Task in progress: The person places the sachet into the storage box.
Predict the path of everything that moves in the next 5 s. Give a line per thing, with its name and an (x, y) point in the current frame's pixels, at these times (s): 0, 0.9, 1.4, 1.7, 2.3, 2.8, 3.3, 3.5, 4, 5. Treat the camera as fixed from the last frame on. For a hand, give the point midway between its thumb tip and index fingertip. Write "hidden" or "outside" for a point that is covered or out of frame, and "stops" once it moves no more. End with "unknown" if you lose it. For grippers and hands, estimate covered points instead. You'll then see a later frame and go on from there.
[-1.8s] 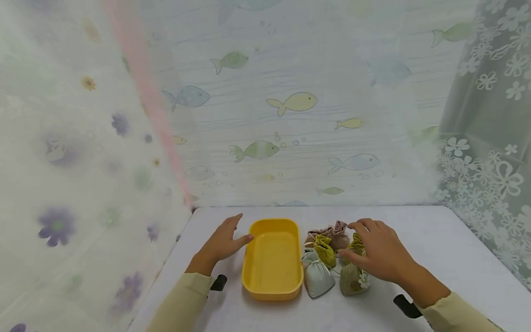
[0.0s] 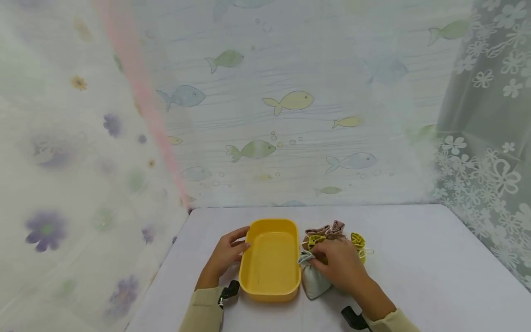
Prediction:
pale blue-grey sachet: (314, 279) (312, 269) (309, 259) (302, 249) (283, 237) (273, 233) (263, 235) stops
right hand: (307, 258) (310, 255) (307, 242) (300, 233) (282, 222) (269, 219) (261, 221) (261, 224) (262, 227) (285, 231)

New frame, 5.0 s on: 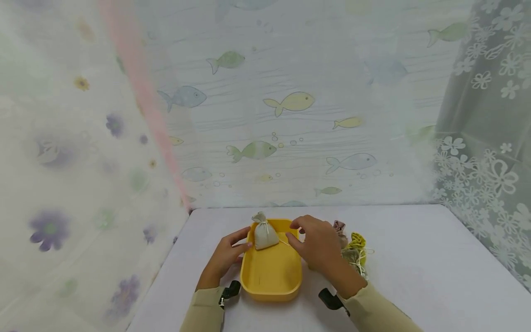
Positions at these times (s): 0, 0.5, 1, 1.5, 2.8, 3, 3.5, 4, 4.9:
olive green sachet: hidden hidden (347, 279) (347, 279) (348, 277) (348, 277) (344, 273) (340, 265) (319, 244)
right hand: (286, 231) (310, 244) (334, 256) (345, 258) (350, 263) (350, 262) (347, 259) (345, 253) (324, 232)

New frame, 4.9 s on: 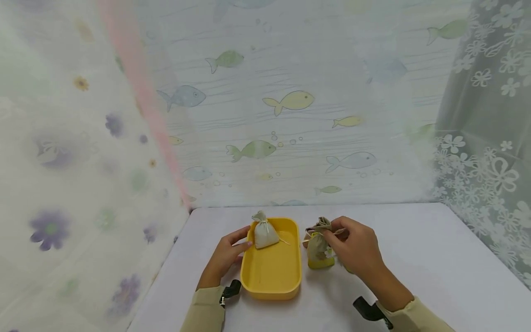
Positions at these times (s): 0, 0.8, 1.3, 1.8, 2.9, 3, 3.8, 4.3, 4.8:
olive green sachet: (319, 243) (296, 233) (284, 233) (279, 233) (282, 238) stops
right hand: (324, 231) (297, 219) (283, 217) (278, 218) (282, 223) (282, 222) (297, 224) (310, 232) (315, 236)

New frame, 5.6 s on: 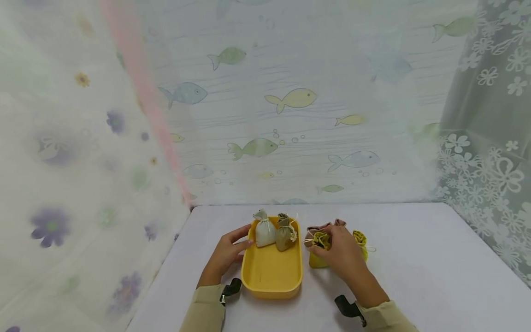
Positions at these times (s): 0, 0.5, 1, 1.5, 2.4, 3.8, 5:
mustard yellow sachet: (318, 253) (318, 253) (318, 253) (318, 253) (316, 252) (303, 240) (279, 242)
right hand: (315, 239) (315, 237) (317, 239) (317, 238) (317, 236) (303, 226) (274, 225)

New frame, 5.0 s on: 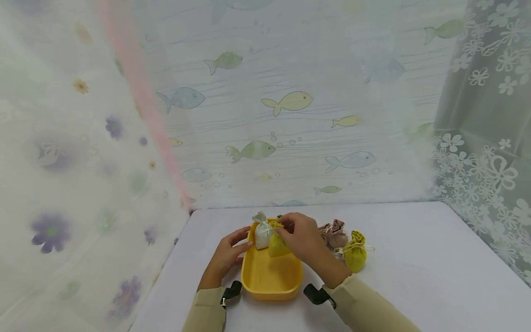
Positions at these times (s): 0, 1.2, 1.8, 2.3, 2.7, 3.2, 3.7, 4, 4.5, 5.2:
mustard yellow sachet: (278, 243) (265, 250) stops
right hand: (273, 226) (261, 231) (260, 236) (262, 234) (268, 233) (285, 235) (307, 235) (318, 234) (332, 231) (346, 229)

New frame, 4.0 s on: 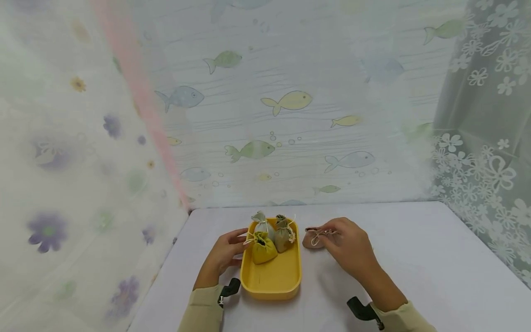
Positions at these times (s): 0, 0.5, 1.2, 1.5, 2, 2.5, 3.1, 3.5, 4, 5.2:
mustard yellow sachet: (354, 252) (354, 252) (354, 252) (354, 252) (354, 254) (353, 254) (351, 253) (346, 250) (339, 249) (311, 243)
right hand: (317, 233) (332, 231) (345, 229) (347, 233) (349, 237) (349, 239) (347, 238) (342, 237) (335, 235) (309, 227)

